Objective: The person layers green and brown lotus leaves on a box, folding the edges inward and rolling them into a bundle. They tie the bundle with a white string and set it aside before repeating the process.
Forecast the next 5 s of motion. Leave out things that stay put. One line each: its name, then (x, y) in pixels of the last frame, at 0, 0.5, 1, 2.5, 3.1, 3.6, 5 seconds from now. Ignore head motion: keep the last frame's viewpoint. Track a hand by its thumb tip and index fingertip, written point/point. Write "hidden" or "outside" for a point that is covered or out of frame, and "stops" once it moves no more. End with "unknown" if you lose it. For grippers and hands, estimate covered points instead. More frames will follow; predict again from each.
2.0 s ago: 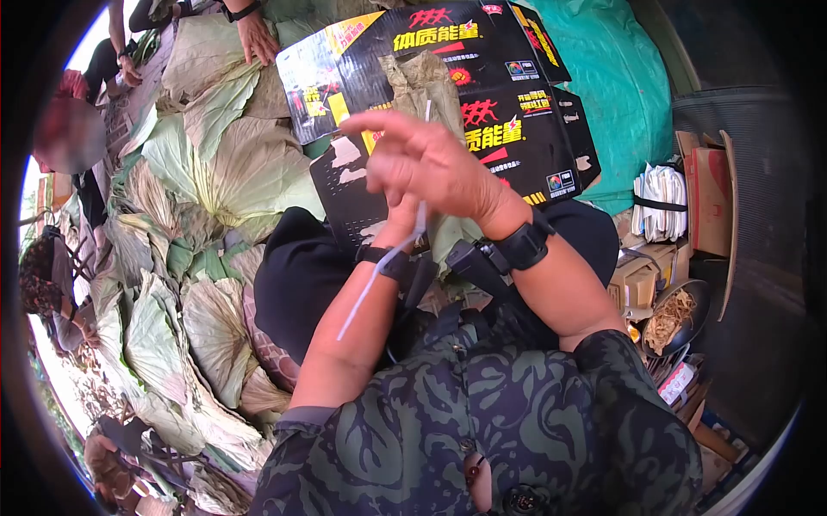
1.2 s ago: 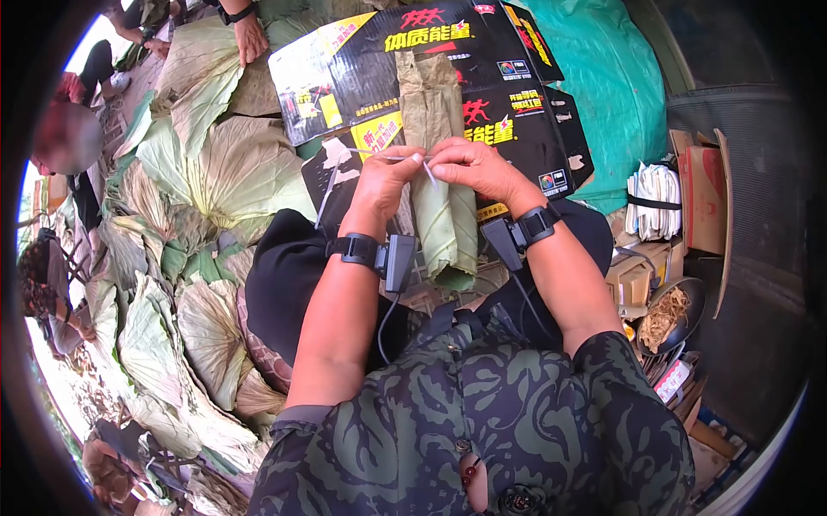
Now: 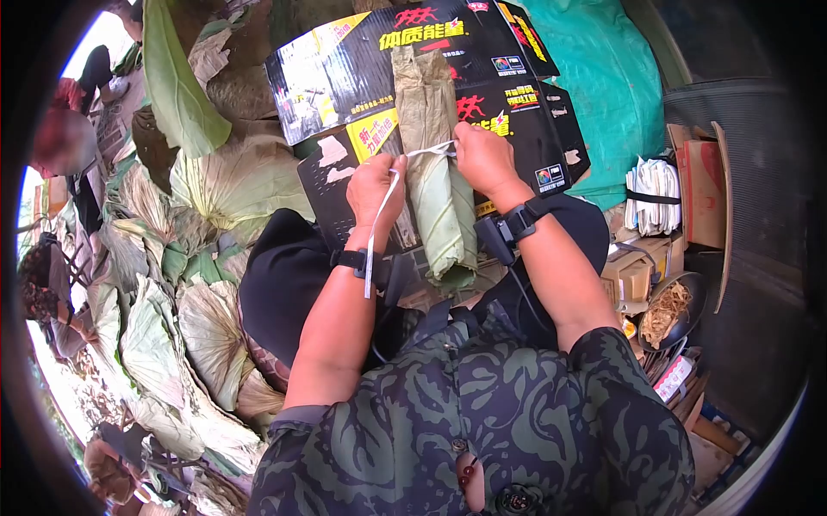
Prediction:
rolled lotus leaf bundle: (434, 168) (434, 168) (434, 168) (434, 168) (434, 168) (434, 168) (418, 204)
white string: (430, 151) (439, 153) (429, 155) (418, 160) (427, 159) (430, 148) (396, 196)
left hand: (406, 162)/(392, 171) (436, 165)/(434, 152) (419, 147)/(428, 147) (418, 158)/(416, 152) (422, 156)/(415, 153) (409, 154)/(405, 154) (358, 125)/(375, 122)
right hand: (458, 143)/(458, 142) (451, 156)/(455, 155) (437, 178)/(451, 163) (428, 161)/(417, 148) (431, 145)/(431, 141) (453, 134)/(451, 131) (456, 271)/(452, 222)

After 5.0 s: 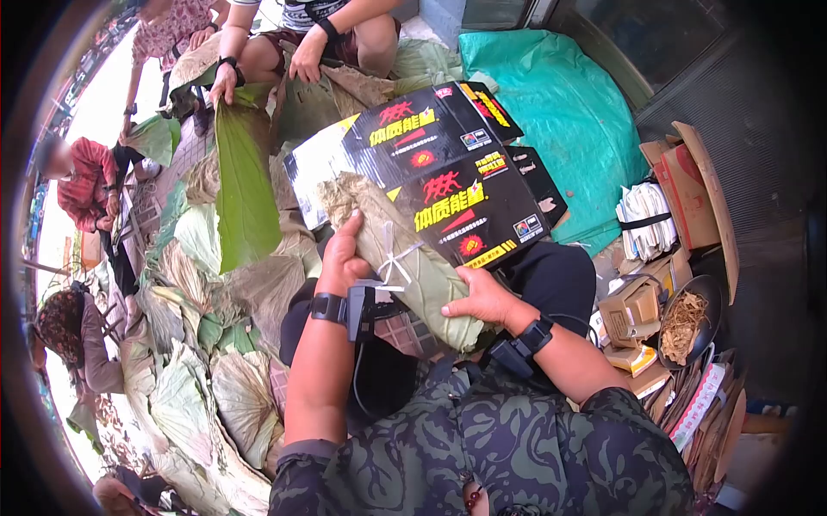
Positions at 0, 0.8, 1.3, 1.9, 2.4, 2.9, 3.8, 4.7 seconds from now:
rolled lotus leaf bundle: (403, 261) (465, 47) hidden hidden hidden hidden hidden hidden
white string: (392, 261) (453, 22) hidden hidden hidden hidden hidden hidden
large green lotus leaf: (246, 187) (246, 187) (301, 193) (352, 211) (402, 189) (406, 186) (320, 212) (320, 212)
olive-brown dried lotus leaf with holes: hidden hidden hidden hidden hidden hidden (283, 112) (398, 131)
left hand: (357, 209)/(371, 206) (346, 205)/(352, 206) (348, 229)/(361, 217) (355, 261)/(369, 243) (388, 241)/(392, 243) (384, 243)/(391, 250) (347, 210)/(360, 212) (342, 201)/(367, 202)
right hand: (444, 313)/(440, 276) (489, 65)/(500, 66) (275, 101)/(299, 109) (428, 119)/(418, 108) (432, 243)/(432, 244) (459, 245)/(461, 225) (405, 178)/(404, 180) (429, 62)/(429, 55)

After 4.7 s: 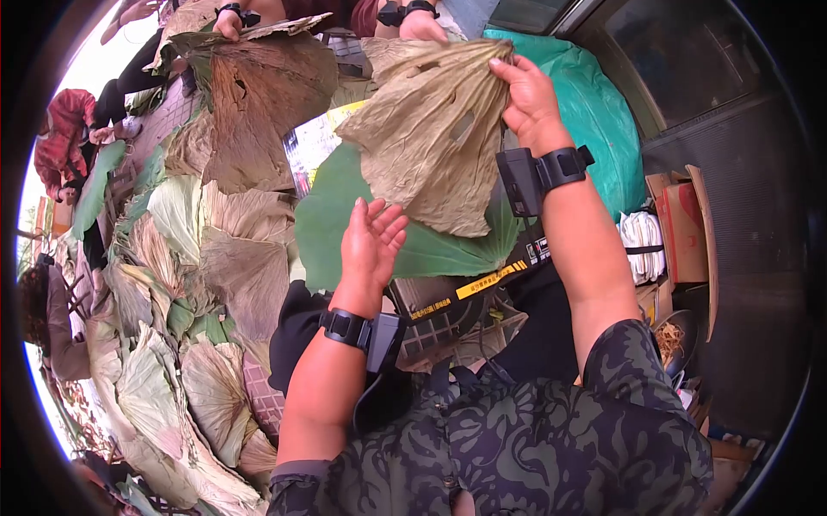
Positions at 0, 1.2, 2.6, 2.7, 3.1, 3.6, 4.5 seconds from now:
olive-brown dried lotus leaf with holes: (433, 129) (440, 186) (447, 213) (447, 213) (447, 213) (447, 213) hidden
pale tan dried lotus leaf: (258, 103) (258, 103) (385, 95) (395, 88) (414, 156) (409, 194) (450, 163)
left hand: (357, 201)/(382, 203) (378, 237)/(377, 241) (410, 234)/(412, 241) (407, 230)/(413, 236) (332, 201)/(389, 188) (346, 200)/(386, 187) (393, 228)/(391, 230)
right hand: (489, 62)/(487, 53) (502, 253)/(492, 233) (457, 37)/(453, 33) (472, 19)/(467, 15) (514, 216)/(496, 203) (488, 281)/(481, 272) (528, 206)/(526, 192)

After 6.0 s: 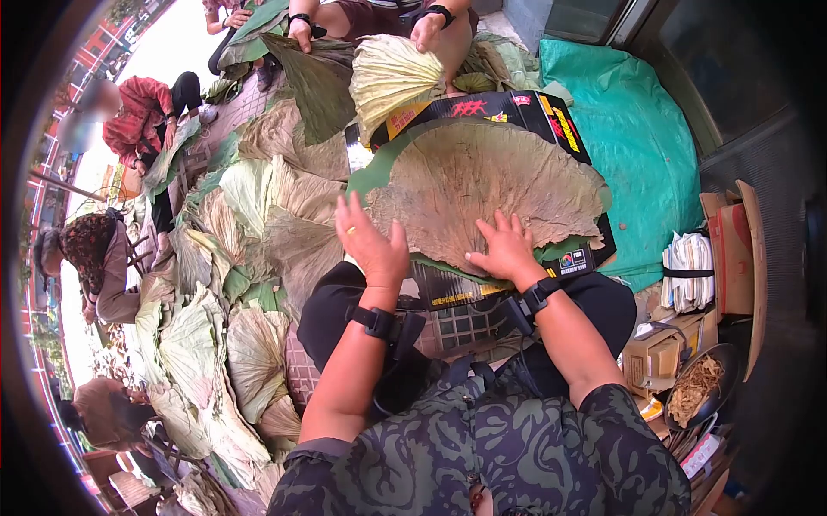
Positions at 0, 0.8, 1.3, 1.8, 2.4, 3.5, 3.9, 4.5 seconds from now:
large green lotus leaf: (372, 177) (372, 177) (372, 177) (372, 177) (367, 180) (568, 173) (461, 200) (492, 228)
pale tan dried lotus leaf: (485, 191) (424, 211) (424, 211) (424, 211) (582, 198) (554, 157) (513, 152) (494, 160)
gray-green ribbed lotus leaf: (392, 77) (410, 78) (485, 181) (485, 176) (483, 172) (466, 172) (441, 153) (437, 158)
left hand: (392, 220)/(351, 192) (454, 269)/(451, 236) (442, 268)/(445, 241) (499, 226)/(495, 183) (497, 228)/(495, 178) (502, 233)/(507, 186) (488, 207)/(489, 184) (499, 233)/(492, 200)
right hand: (472, 254)/(483, 218) (465, 62)/(462, 55) (510, 257)/(501, 243) (511, 273)/(517, 246) (589, 213)/(604, 225) (550, 194)/(551, 174) (504, 225)/(505, 187) (509, 185)/(514, 153)

